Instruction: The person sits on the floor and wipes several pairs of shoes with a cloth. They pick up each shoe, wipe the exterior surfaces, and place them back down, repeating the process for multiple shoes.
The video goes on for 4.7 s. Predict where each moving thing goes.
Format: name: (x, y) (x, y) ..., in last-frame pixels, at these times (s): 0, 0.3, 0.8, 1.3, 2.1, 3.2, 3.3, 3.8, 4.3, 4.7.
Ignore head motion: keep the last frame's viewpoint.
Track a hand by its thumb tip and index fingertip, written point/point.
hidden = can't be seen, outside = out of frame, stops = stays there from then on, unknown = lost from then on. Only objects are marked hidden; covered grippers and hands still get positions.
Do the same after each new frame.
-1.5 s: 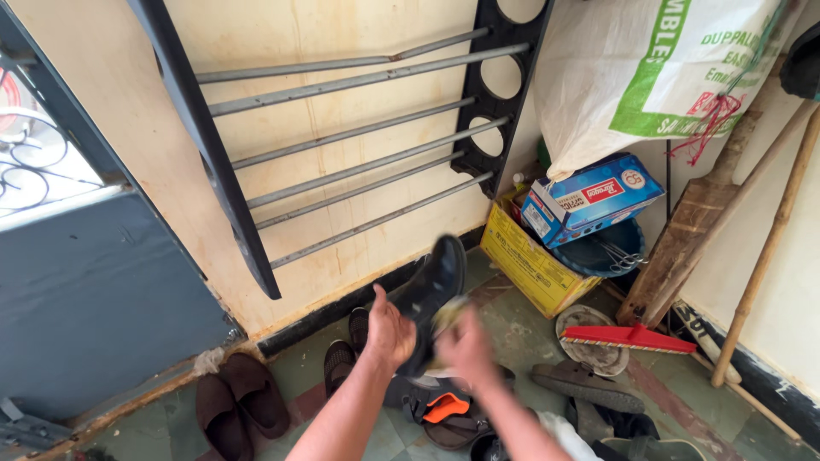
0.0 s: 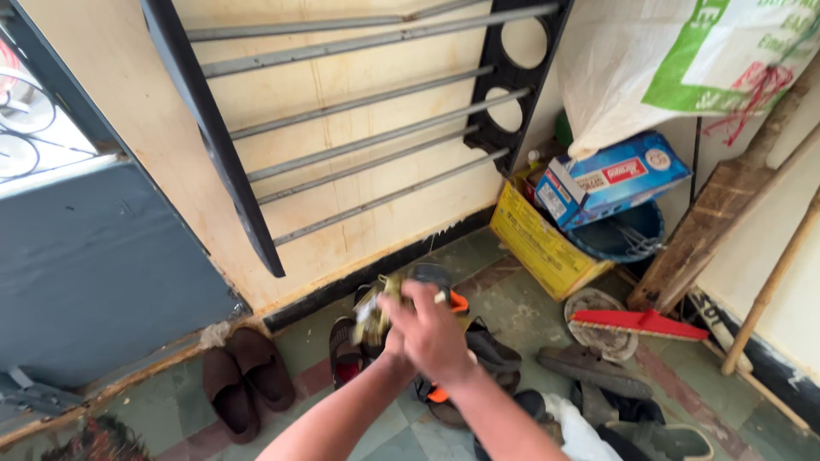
black leather shoe with strap: (420, 284) (401, 291) (434, 286) (415, 302) (303, 385) (350, 402) (342, 388) (342, 407) stops
olive-yellow cloth with white stripes: (378, 311) (451, 370) (444, 376) (419, 354) (439, 403) (449, 396) (449, 394) (438, 400) (446, 360) (453, 332)
left hand: (427, 335)/(430, 316) (425, 334)/(426, 322) (413, 290)/(412, 298) (390, 308)/(395, 308) (306, 388)/(308, 388) (357, 407)/(341, 398) (347, 393)/(331, 390) (373, 371)/(350, 373) (428, 350)/(424, 349) (404, 301)/(403, 298)
right hand: (409, 319)/(398, 304) (456, 347)/(445, 337) (472, 349)/(457, 345) (451, 370)/(437, 375) (447, 375)/(442, 375) (459, 375)/(454, 374) (462, 375)/(456, 374) (442, 370)/(436, 369) (465, 344)/(461, 345) (503, 323)/(514, 328)

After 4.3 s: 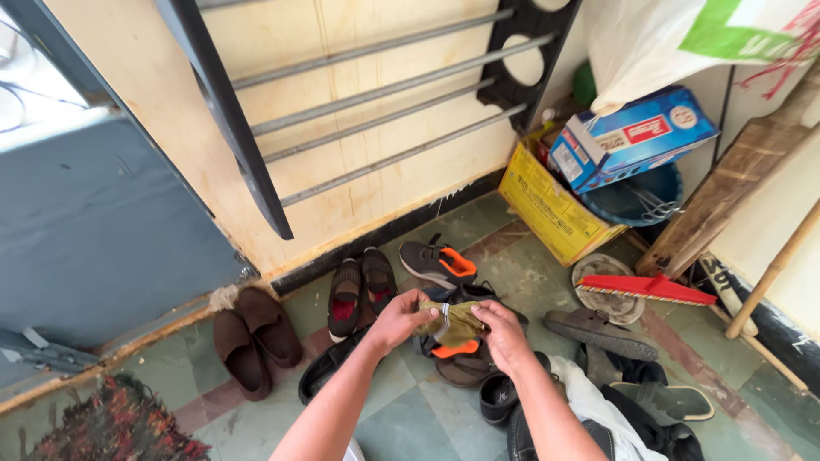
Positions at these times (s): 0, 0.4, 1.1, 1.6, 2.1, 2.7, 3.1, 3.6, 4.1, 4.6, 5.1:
olive-yellow cloth with white stripes: (455, 323) (463, 297) (429, 334) (474, 269) (497, 296) (479, 278) (489, 260) (497, 246) (498, 316) (517, 327) (487, 308)
left hand: (437, 314)/(432, 312) (414, 264)/(413, 261) (452, 292)/(441, 278) (396, 264)/(400, 260) (492, 257)/(490, 240) (470, 273)/(461, 253) (426, 254)/(425, 243) (395, 211)/(405, 195) (394, 257)/(396, 250) (424, 262)/(431, 247) (460, 302)/(456, 293)
right hand: (475, 308)/(470, 308) (515, 288)/(525, 293) (488, 248)/(481, 241) (575, 198)/(563, 194) (511, 196)/(517, 193) (526, 184)/(523, 186) (611, 181)/(603, 186) (670, 201)/(663, 199) (633, 251)/(627, 253) (560, 261)/(551, 257) (529, 222)/(524, 224)

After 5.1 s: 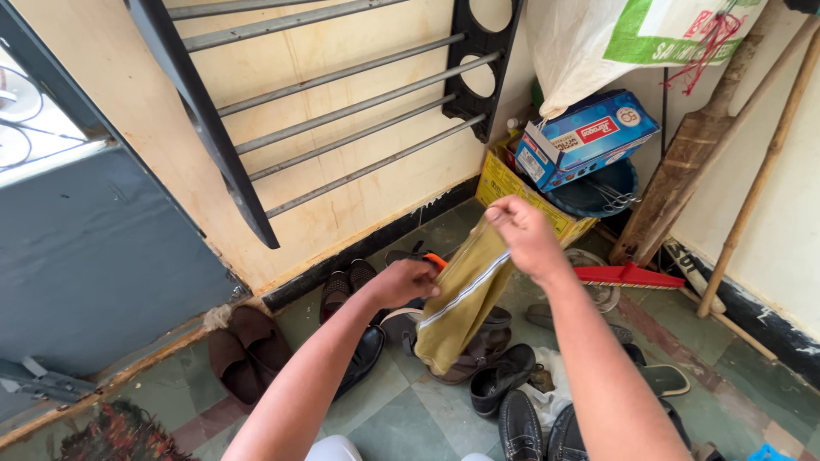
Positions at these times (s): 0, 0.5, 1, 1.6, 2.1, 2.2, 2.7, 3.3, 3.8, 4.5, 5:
olive-yellow cloth with white stripes: (461, 295) (479, 272) (458, 280) (428, 271) (450, 280) (458, 268) (454, 265) (433, 256) (441, 280) (449, 306) (459, 302)
left hand: (439, 292)/(435, 285) (391, 285)/(391, 276) (372, 231)/(372, 233) (433, 235)/(440, 219) (420, 252)/(419, 243) (413, 238)/(411, 233) (394, 223)/(394, 223) (446, 217)/(439, 207) (445, 241)/(445, 226) (429, 278)/(451, 288) (460, 288)/(468, 282)
right hand: (489, 212)/(486, 215) (548, 185)/(545, 185) (557, 208)/(556, 211) (444, 251)/(442, 233) (481, 211)/(480, 206) (509, 203)/(505, 198) (520, 230)/(517, 222) (457, 229)/(447, 205) (457, 203)/(459, 197) (468, 252)/(469, 251) (472, 296)/(468, 268)

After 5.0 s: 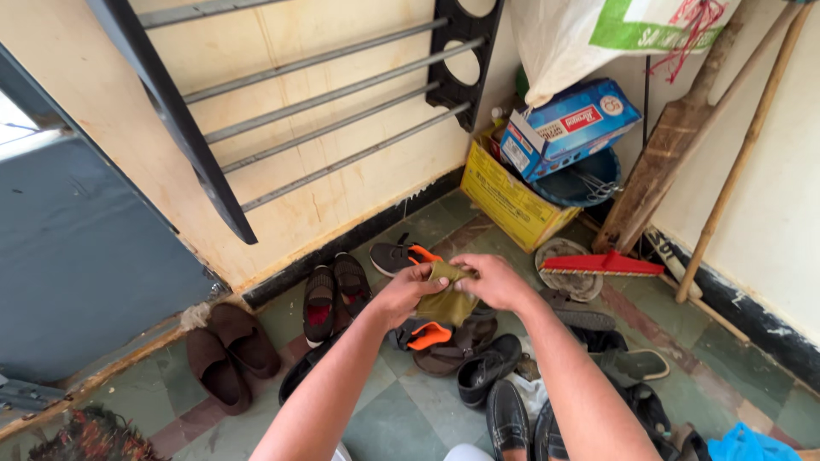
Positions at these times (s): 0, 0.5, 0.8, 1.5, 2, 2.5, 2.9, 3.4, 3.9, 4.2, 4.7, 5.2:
olive-yellow cloth with white stripes: (445, 295) (469, 292) (467, 297) (536, 338) (568, 383) (578, 422) (593, 444) (578, 430) outside outside outside outside
left hand: (445, 280)/(453, 274) (459, 290)/(450, 283) (456, 299)/(453, 284) (524, 331)/(524, 316) (555, 379)/(557, 364) (570, 406)/(571, 394) (585, 425)/(587, 413) (566, 418)/(568, 405) (575, 450)/(579, 437) outside outside outside
right hand: (457, 288)/(453, 260) (481, 285)/(478, 271) (483, 298)/(481, 286) (555, 339)/(559, 331) (590, 387)/(592, 382) (604, 433)/(602, 425) (621, 449)/(619, 443) (603, 440)/(601, 435) outside outside outside outside

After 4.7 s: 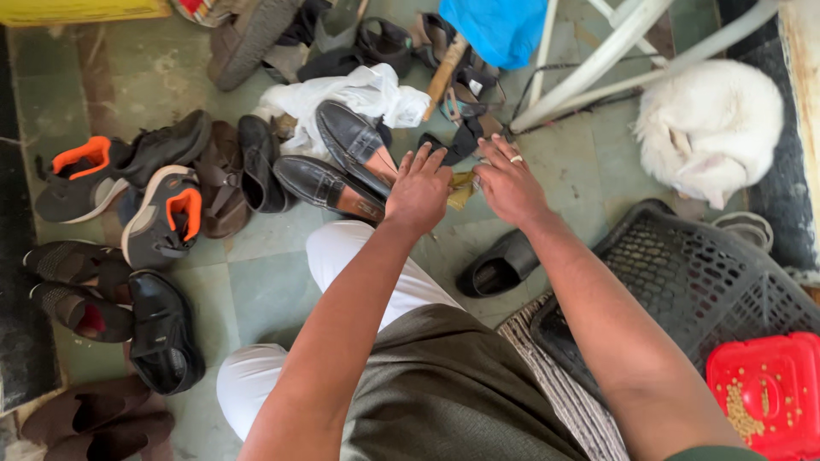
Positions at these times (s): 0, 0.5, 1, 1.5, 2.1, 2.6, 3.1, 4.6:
olive-yellow cloth with white stripes: (460, 188) (475, 254) (433, 218) (268, 148) (171, 251) (216, 311) (175, 281) (108, 205)
black leather slip-on shoe: (500, 265) (527, 254) (493, 215) (212, 49) (21, 191) (143, 287) (201, 286) (201, 286)
left hand: (447, 192)/(444, 176) (459, 246)/(466, 237) (417, 208)/(418, 202) (240, 148)/(227, 147) (137, 256)/(132, 259) (186, 309)/(179, 313) (150, 287)/(159, 286) (76, 277)/(66, 261)
right hand: (484, 181)/(478, 175) (481, 264)/(497, 259) (456, 232)/(460, 224) (298, 136)/(276, 119) (168, 219)/(142, 218) (225, 282)/(218, 286) (206, 289)/(165, 258) (128, 112)/(124, 116)

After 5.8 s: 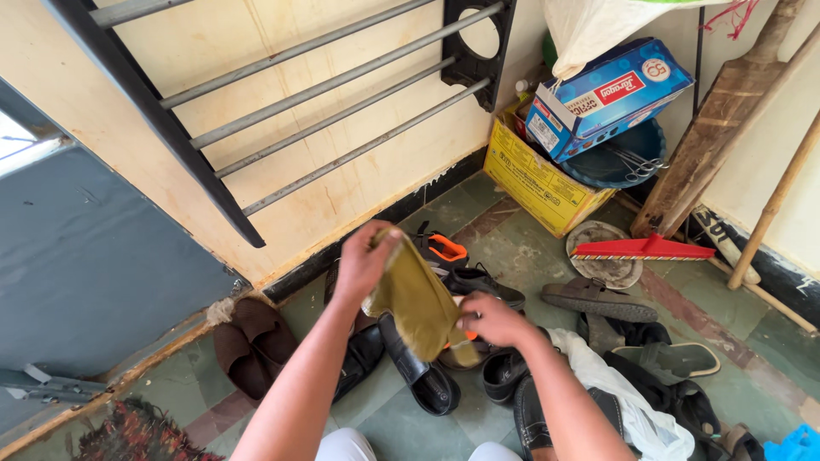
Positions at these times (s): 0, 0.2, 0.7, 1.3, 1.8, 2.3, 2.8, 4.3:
olive-yellow cloth with white stripes: (413, 295) (441, 284) (485, 312) (471, 302) (437, 264) (428, 210) (441, 37) hidden
black leather slip-on shoe: (419, 368) (419, 368) (415, 351) (411, 324) (421, 260) (407, 192) outside hidden
left hand: (398, 234)/(398, 233) (380, 243)/(374, 243) (429, 352)/(436, 372) (409, 346)/(410, 343) (411, 281)/(420, 276) (409, 235)/(416, 245) (416, 101)/(415, 126) outside
right hand: (458, 322)/(459, 320) (476, 293)/(472, 295) (496, 280)/(488, 280) (482, 299)/(489, 265) (436, 288)/(436, 265) (429, 236)/(426, 217) (431, 78)/(430, 43) unknown

